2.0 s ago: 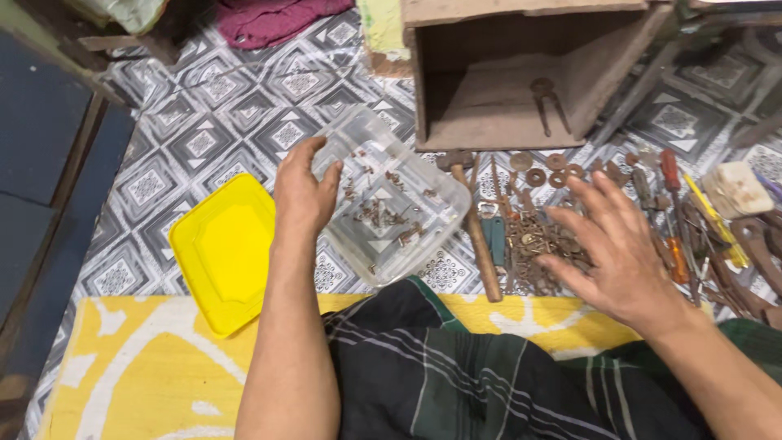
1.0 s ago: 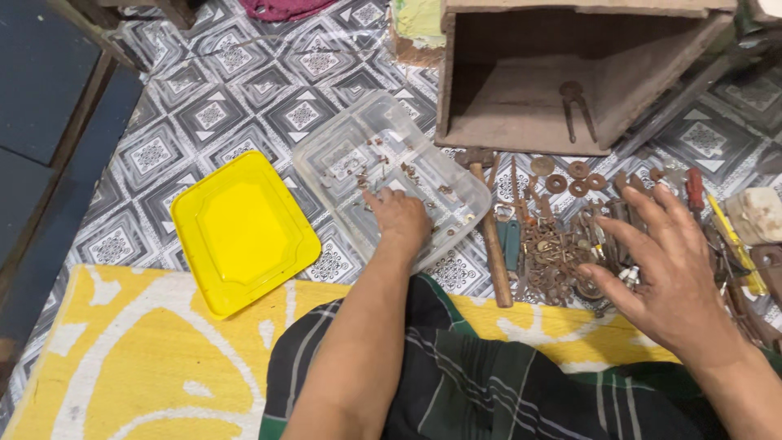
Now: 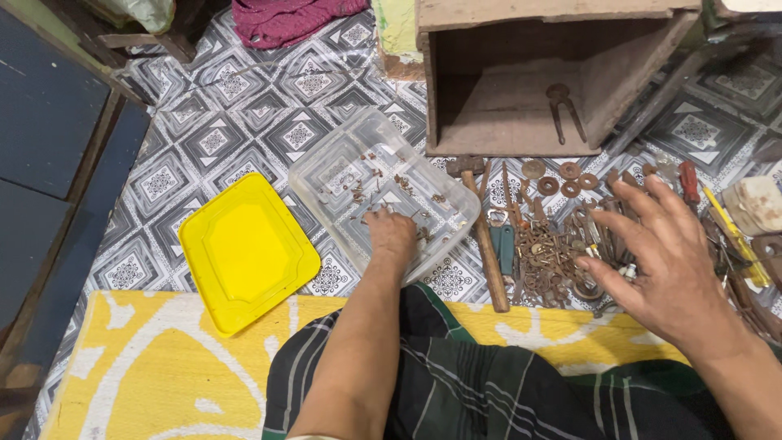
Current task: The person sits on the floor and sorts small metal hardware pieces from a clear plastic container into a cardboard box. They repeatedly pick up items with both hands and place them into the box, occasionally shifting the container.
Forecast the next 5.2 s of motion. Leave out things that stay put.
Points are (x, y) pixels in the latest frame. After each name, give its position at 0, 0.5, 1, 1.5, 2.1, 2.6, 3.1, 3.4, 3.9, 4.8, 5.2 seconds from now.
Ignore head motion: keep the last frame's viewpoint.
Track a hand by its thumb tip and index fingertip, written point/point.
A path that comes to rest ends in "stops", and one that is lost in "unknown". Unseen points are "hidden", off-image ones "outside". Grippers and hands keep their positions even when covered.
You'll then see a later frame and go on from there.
small rusty metal piece: (381, 213) (471, 203) (540, 239) hidden hidden hidden hidden hidden hidden hidden hidden
small rusty metal piece: hidden hidden hidden hidden hidden hidden (421, 203) (421, 203) (423, 203) (431, 163) (552, 230)
left hand: (404, 233)/(399, 225) (473, 212)/(466, 211) (550, 254)/(541, 235) (554, 262)/(561, 230) (350, 171)/(288, 112) (385, 182)/(333, 119) (405, 225)/(402, 213) (412, 238)/(395, 204) (421, 205)/(428, 201) (444, 170)/(436, 165) (534, 241)/(540, 239)
right hand: (582, 264)/(597, 213) (604, 259)/(623, 210) (599, 263)/(614, 216) (599, 261)/(616, 214) (587, 267)/(654, 193) (561, 279)/(608, 206) (576, 278)/(618, 210) (562, 276)/(602, 202) (548, 280)/(582, 206) (578, 269)/(615, 202) (597, 271)/(633, 204)

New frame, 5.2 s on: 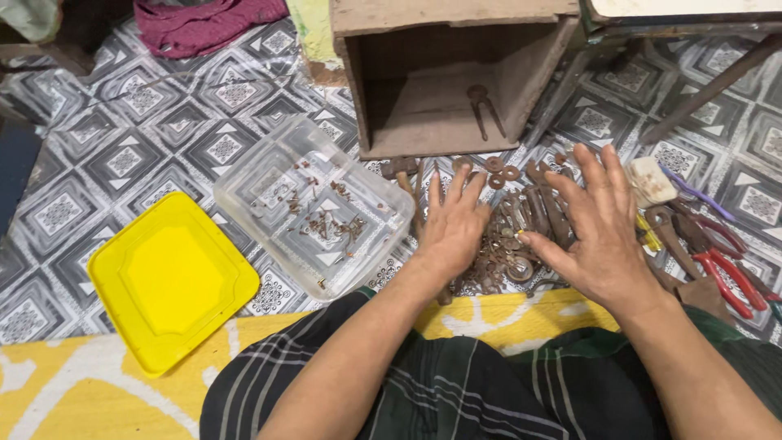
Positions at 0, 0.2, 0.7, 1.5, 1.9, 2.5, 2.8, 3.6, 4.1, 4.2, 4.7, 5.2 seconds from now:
small rusty metal piece: hidden hidden hidden hidden hidden (345, 198) (346, 201) (346, 166) (495, 211) hidden hidden hidden
left hand: (473, 223)/(477, 221) (486, 236)/(487, 233) (385, 190)/(380, 164) (345, 185)/(326, 181) (344, 189)/(331, 192) (343, 197)/(330, 195) (347, 200)/(331, 193) (352, 169)/(344, 167) (497, 230)/(491, 222) (498, 235)/(501, 222) (449, 204)/(450, 176) (334, 180)/(315, 139)
right hand: (527, 241)/(548, 177) (528, 242)/(551, 178) (518, 248)/(537, 185) (510, 252)/(530, 191) (505, 252)/(521, 193) (506, 255)/(520, 191) (505, 254)/(520, 190) (506, 253)/(522, 189) (537, 229)/(550, 173) (537, 231)/(547, 176) (520, 245)/(525, 189) (497, 263)/(501, 205)

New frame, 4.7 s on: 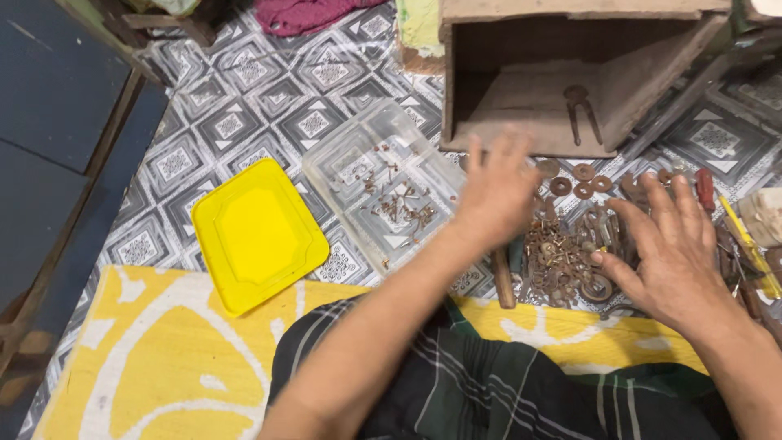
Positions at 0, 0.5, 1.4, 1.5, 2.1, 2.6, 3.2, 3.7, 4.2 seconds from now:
small metal fastener: hidden hidden hidden hidden hidden hidden (473, 191) (561, 244) hidden
left hand: (527, 207)/(533, 179) (415, 165)/(403, 122) (396, 164)/(387, 129) (394, 160)/(385, 125) (374, 150)/(357, 112) (372, 146)/(353, 114) (382, 159)/(368, 130) (459, 198)/(473, 151) (506, 216)/(517, 182)
right hand: (599, 261)/(617, 203) (569, 275)/(586, 216) (563, 277)/(578, 218) (545, 278)/(556, 221) (381, 219)/(380, 183) (371, 210)/(366, 177) (472, 199)/(477, 193) (565, 253)/(568, 239) (550, 237)/(557, 219)

